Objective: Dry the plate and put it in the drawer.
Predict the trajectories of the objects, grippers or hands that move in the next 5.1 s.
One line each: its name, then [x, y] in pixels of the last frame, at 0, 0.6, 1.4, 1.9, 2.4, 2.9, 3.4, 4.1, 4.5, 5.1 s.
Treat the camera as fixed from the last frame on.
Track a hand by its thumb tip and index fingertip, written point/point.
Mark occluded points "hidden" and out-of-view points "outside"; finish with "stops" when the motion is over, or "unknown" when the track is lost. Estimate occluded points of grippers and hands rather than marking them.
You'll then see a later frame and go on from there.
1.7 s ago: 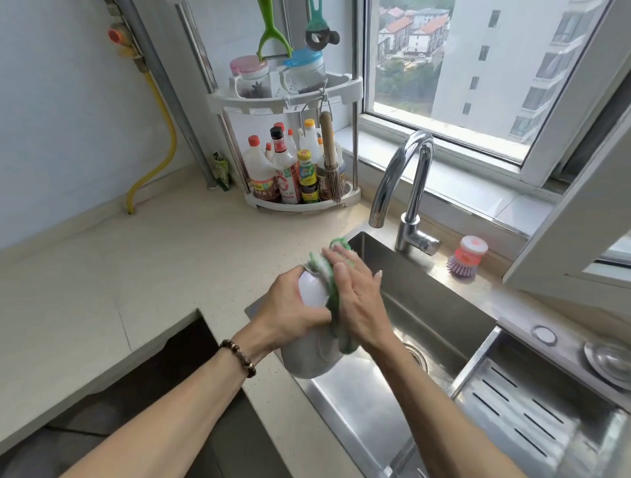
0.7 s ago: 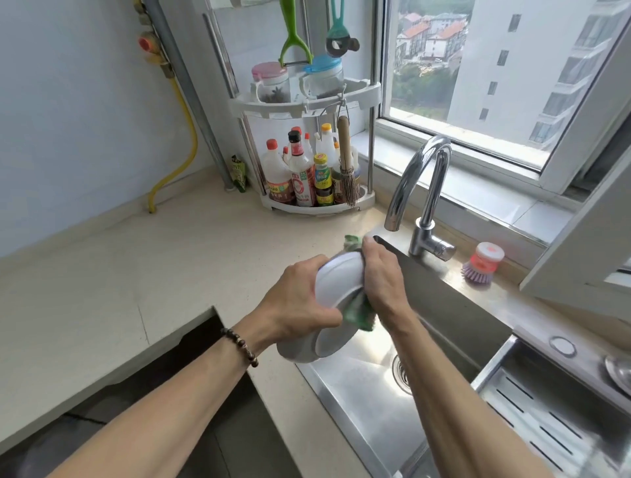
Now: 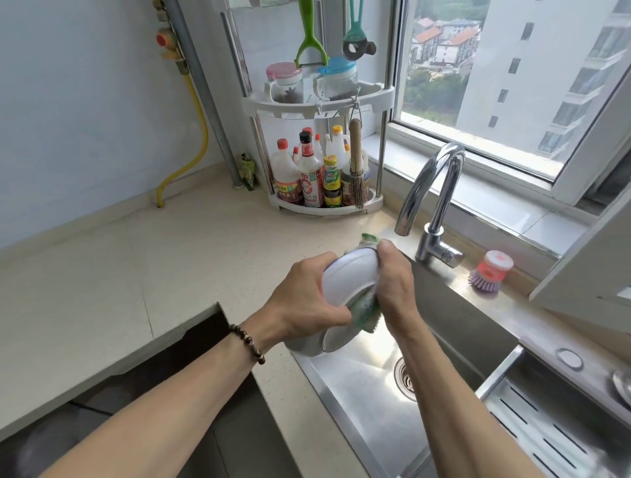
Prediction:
white plate with blue flowers: [335, 301] [325, 308] [337, 300] [329, 292] [328, 315] [325, 300] [324, 286] [336, 290] [324, 312] [317, 296]
green and white striped dishcloth: [365, 301] [354, 312] [361, 302] [353, 290] [382, 317] [351, 279] [353, 279] [377, 280] [327, 258] [340, 266]
left hand: [354, 311]/[348, 274] [339, 309]/[343, 280] [343, 312]/[341, 278] [348, 301]/[343, 258] [334, 312]/[333, 279] [349, 302]/[338, 273] [339, 297]/[328, 263] [337, 303]/[330, 261] [342, 299]/[344, 278] [341, 305]/[333, 273]
right hand: [384, 238]/[362, 257] [345, 241]/[340, 260] [381, 245]/[353, 258] [370, 235]/[346, 228] [356, 246]/[362, 276] [359, 243]/[337, 240] [361, 234]/[341, 229] [369, 236]/[357, 253] [335, 238]/[329, 244] [342, 239]/[324, 237]

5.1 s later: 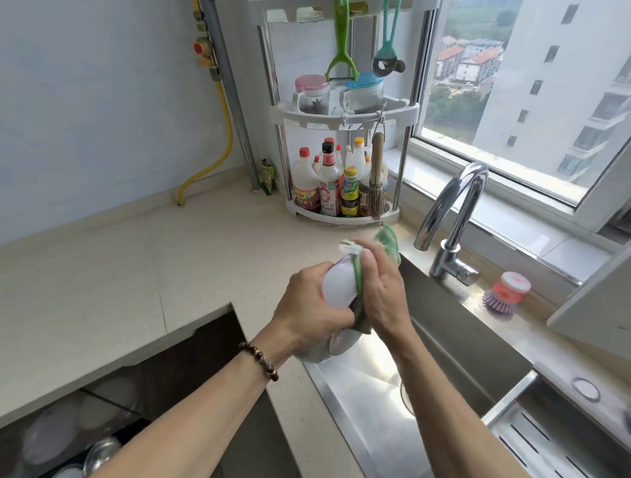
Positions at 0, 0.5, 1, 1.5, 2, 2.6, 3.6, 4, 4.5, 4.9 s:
white plate with blue flowers: [335, 304] [337, 321] [325, 306] [288, 291] [190, 327] outside outside outside outside outside
green and white striped dishcloth: [360, 276] [363, 286] [343, 293] [313, 312] [233, 319] outside outside outside outside outside
left hand: [361, 315]/[353, 282] [348, 315]/[354, 284] [333, 293]/[328, 268] [296, 286]/[281, 265] [187, 320]/[172, 297] outside outside outside outside outside
right hand: [364, 249]/[345, 246] [358, 252]/[346, 263] [342, 276]/[348, 244] [316, 286]/[317, 259] [230, 299]/[248, 273] outside outside outside outside outside

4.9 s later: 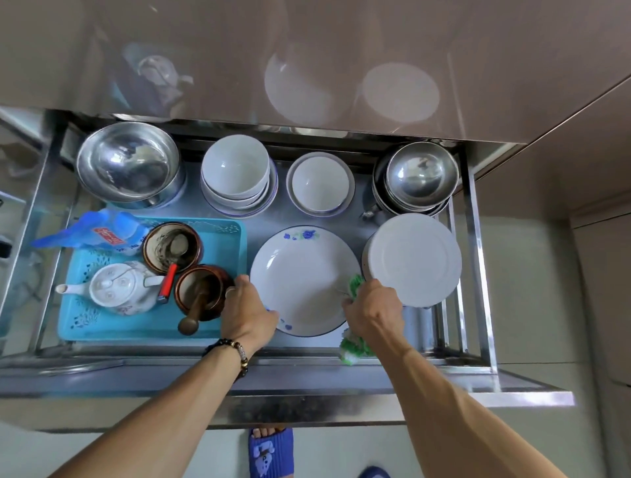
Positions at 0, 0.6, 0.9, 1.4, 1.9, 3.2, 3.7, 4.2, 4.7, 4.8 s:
green and white striped dishcloth: [355, 333] [352, 351] [356, 376] [369, 268] outside hidden hidden hidden hidden hidden
pull-out dish drawer: [261, 266] [261, 266] [262, 274] [263, 226] [278, 58] hidden hidden hidden hidden hidden
left hand: [274, 312]/[252, 288] [311, 362]/[293, 341] [289, 437]/[284, 401] [293, 300]/[291, 293] outside/[514, 54] unknown
right hand: [352, 295]/[369, 294] [337, 367]/[364, 353] [350, 417]/[361, 369] [354, 290]/[375, 266] outside unknown

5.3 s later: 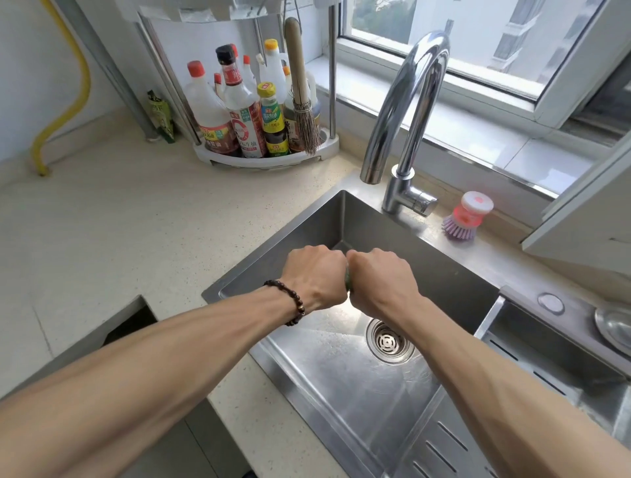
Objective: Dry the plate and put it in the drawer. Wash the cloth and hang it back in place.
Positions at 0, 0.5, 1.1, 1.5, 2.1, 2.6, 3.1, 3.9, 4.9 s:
green and white striped dishcloth: [348, 276] [342, 262] [308, 260] [242, 252] [134, 175] [149, 64] outside outside hidden
left hand: [334, 274]/[331, 278] [330, 255]/[327, 258] [319, 254]/[304, 251] [217, 194]/[243, 220] [175, 123]/[192, 115] [201, 20]/[205, 25] outside outside unknown
right hand: [360, 275]/[353, 269] [358, 267]/[352, 260] [331, 263]/[306, 250] [252, 204]/[255, 220] [196, 72]/[193, 96] [210, 33]/[208, 35] outside outside unknown

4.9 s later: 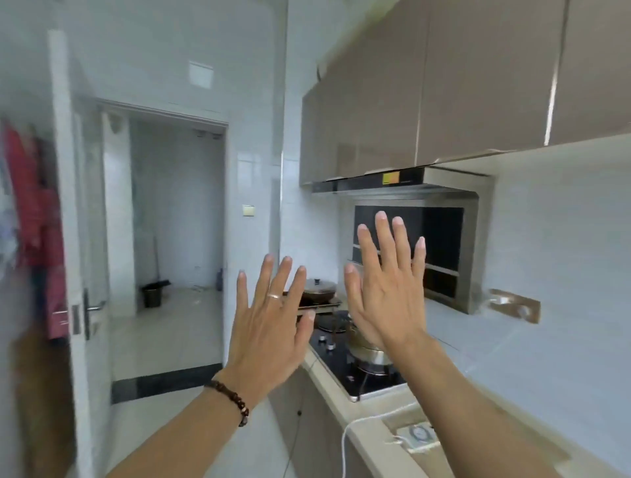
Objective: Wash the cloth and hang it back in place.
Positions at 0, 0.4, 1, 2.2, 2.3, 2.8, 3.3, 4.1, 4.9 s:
white towel with purple patterned borders: [7, 212] [7, 212] [7, 212] outside outside [85, 227] [257, 287] outside outside
left hand: [309, 310]/[300, 272] [122, 264]/[108, 240] outside outside outside [85, 203]/[96, 201] [233, 227]/[242, 226] [503, 298]/[517, 299] [462, 444]/[454, 451]
right hand: [352, 261]/[364, 228] [158, 230]/[164, 212] [4, 195]/[7, 180] outside [12, 165]/outside [121, 205]/[112, 193] [268, 262]/[266, 267] [626, 367]/outside outside

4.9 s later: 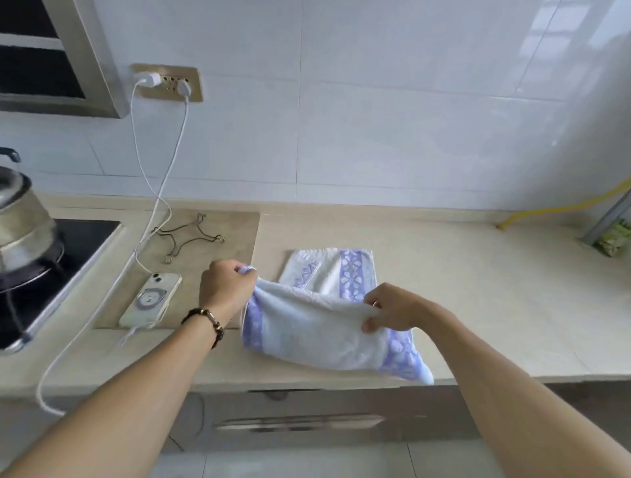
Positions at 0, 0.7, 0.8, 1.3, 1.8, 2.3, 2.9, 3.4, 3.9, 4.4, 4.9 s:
white towel with purple patterned borders: [330, 317] [313, 265] [306, 249] [311, 269] [369, 332] [376, 241] [455, 335] [445, 271] [454, 256] [541, 339] [493, 250]
left hand: [247, 275]/[243, 288] [305, 264]/[300, 250] [298, 248]/[295, 233] [305, 267]/[299, 247] [367, 324]/[354, 299] [371, 231]/[368, 220] [451, 334]/[439, 316] [437, 260]/[432, 246] [449, 254]/[444, 240] [541, 333]/[518, 316] [490, 241]/[486, 230]
right hand: [365, 329]/[371, 319] [306, 267]/[312, 248] [300, 247]/[306, 231] [306, 269]/[313, 251] [371, 327]/[371, 306] [373, 231]/[379, 222] [460, 335]/[454, 314] [446, 261]/[442, 249] [455, 253]/[452, 244] [551, 333]/[533, 313] [491, 242]/[492, 233]

